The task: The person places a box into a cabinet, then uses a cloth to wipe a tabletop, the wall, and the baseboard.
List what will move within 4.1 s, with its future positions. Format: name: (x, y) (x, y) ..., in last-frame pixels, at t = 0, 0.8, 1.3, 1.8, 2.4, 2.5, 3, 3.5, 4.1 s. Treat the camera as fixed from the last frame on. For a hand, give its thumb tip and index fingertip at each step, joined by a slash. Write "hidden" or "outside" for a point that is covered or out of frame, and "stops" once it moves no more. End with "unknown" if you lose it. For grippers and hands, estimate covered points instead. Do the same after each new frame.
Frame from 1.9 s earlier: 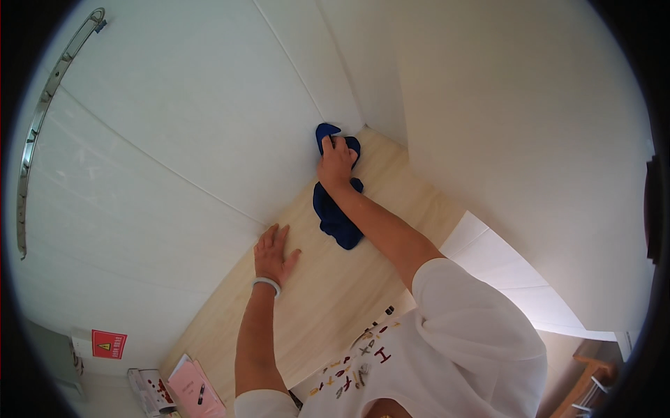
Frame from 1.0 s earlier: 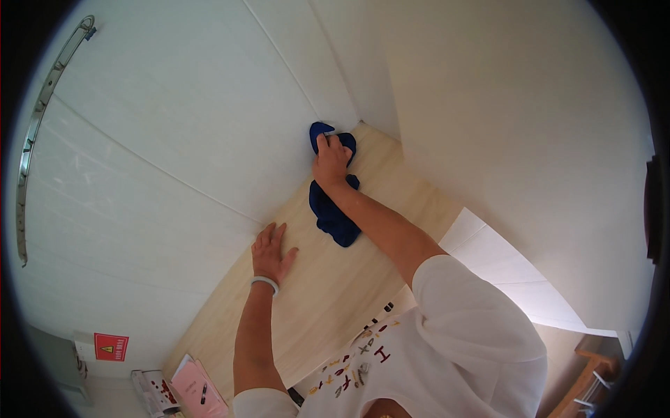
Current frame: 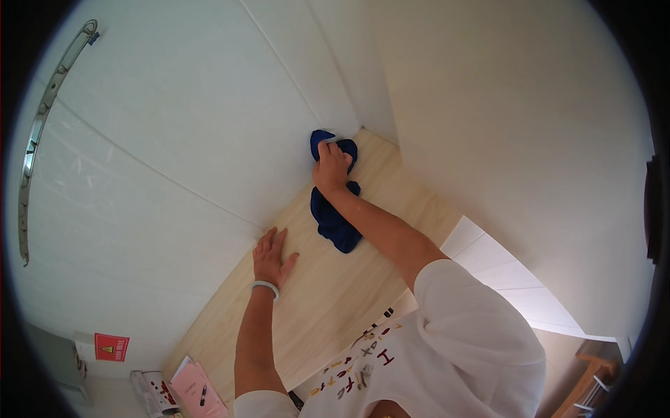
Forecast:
dark blue cloth: (332, 207) (332, 206) (332, 204) (327, 206) (331, 201) (334, 199) (332, 202) (334, 194) (314, 167)
right hand: (321, 162)/(319, 144) (324, 158)/(326, 139) (326, 156)/(330, 136) (328, 157)/(332, 139) (343, 120)/(358, 118) (340, 109)/(357, 107) (338, 109)/(353, 101) (336, 123)/(346, 108) (275, 52)/(286, 32)

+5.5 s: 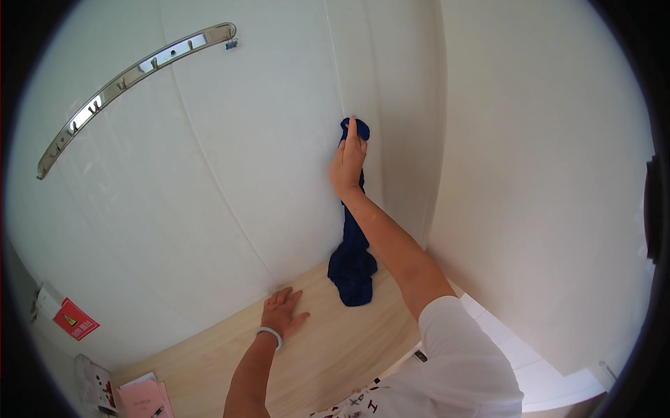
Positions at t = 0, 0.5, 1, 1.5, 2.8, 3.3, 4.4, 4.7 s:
dark blue cloth: (353, 236) (353, 233) (357, 218) (359, 253) (310, 181) (231, 245) (322, 261) (334, 256)
right hand: (345, 141)/(352, 116) (346, 136)/(354, 112) (327, 88)/(346, 71) (367, 160)/(382, 156) (308, 70)/(330, 54) (191, 196)/(181, 176) (359, 227)/(376, 221) (373, 242)/(391, 235)

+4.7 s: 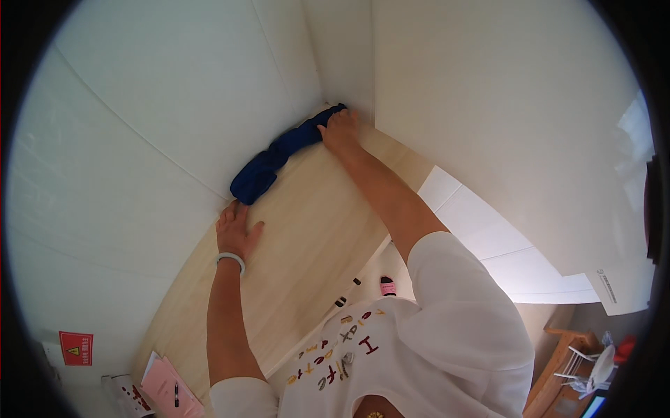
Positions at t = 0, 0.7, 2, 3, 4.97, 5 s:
dark blue cloth: (278, 153) (319, 160) (401, 161) (407, 166) (422, 308) (422, 309)
right hand: (318, 127)/(337, 117) (381, 184)/(397, 183) (480, 192)/(472, 181) (465, 176)/(454, 163) (449, 320)/(450, 313) (443, 322)/(444, 315)

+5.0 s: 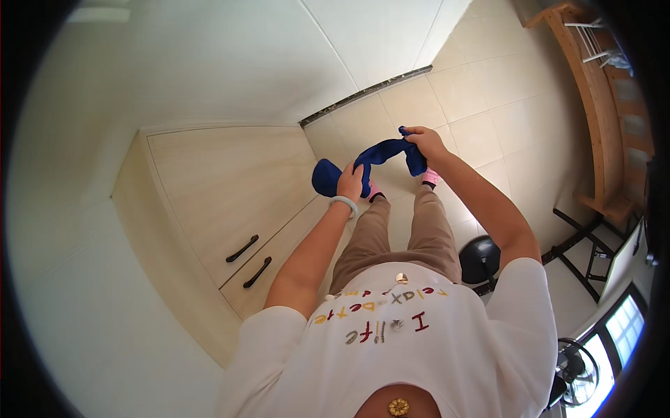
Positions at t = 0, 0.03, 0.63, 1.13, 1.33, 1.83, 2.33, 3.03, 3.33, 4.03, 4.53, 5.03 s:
dark blue cloth: (368, 157) (373, 157) (392, 143) (394, 135) (389, 126) (377, 103) (385, 91) (352, 108) (351, 106) (304, 85) (277, 67) (287, 54)
left hand: (362, 166)/(361, 166) (362, 165)/(361, 164) (398, 147)/(398, 147) (396, 134)/(394, 135) (393, 119)/(390, 122) (364, 98)/(366, 99) (377, 103)/(367, 90) (336, 95)/(347, 94) (330, 99)/(343, 85) (321, 75)/(312, 68) (293, 51)/(271, 47) (289, 39)/(267, 29)
right hand: (405, 137)/(400, 129) (405, 143)/(400, 135) (403, 138)/(390, 140) (399, 126)/(387, 129) (390, 112)/(382, 117) (387, 90)/(380, 93) (397, 84)/(391, 83) (369, 129)/(372, 131) (367, 116)/(366, 128) (365, 124)/(361, 127) (366, 131)/(361, 131) (364, 140)/(360, 143)

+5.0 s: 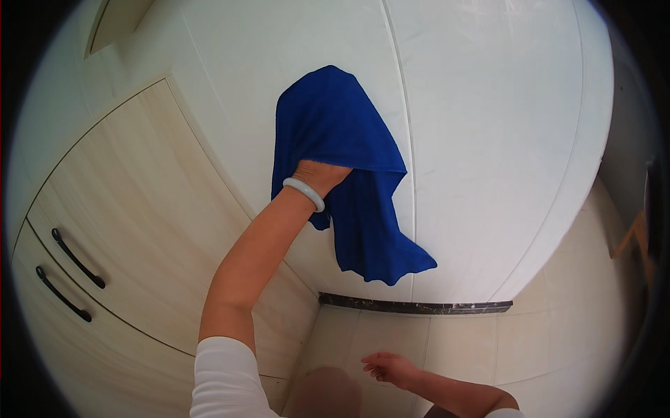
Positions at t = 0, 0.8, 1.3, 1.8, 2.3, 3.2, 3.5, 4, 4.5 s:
dark blue cloth: (345, 152) (330, 123) (381, 85) (498, 61) (480, 55) hidden hidden outside (217, 86)
left hand: (359, 131)/(340, 98) (347, 118)/(329, 85) (390, 71)/(363, 43) (513, 44)/(489, 5) (498, 42)/(475, 4) unknown
right hand: (372, 359)/(364, 359) (361, 366)/(355, 368) (357, 368)/(352, 370) (351, 369)/(347, 373) (360, 364)/(357, 368) (393, 350)/(390, 352) (385, 361)/(385, 362) (413, 353)/(409, 351) (409, 363)/(410, 362)

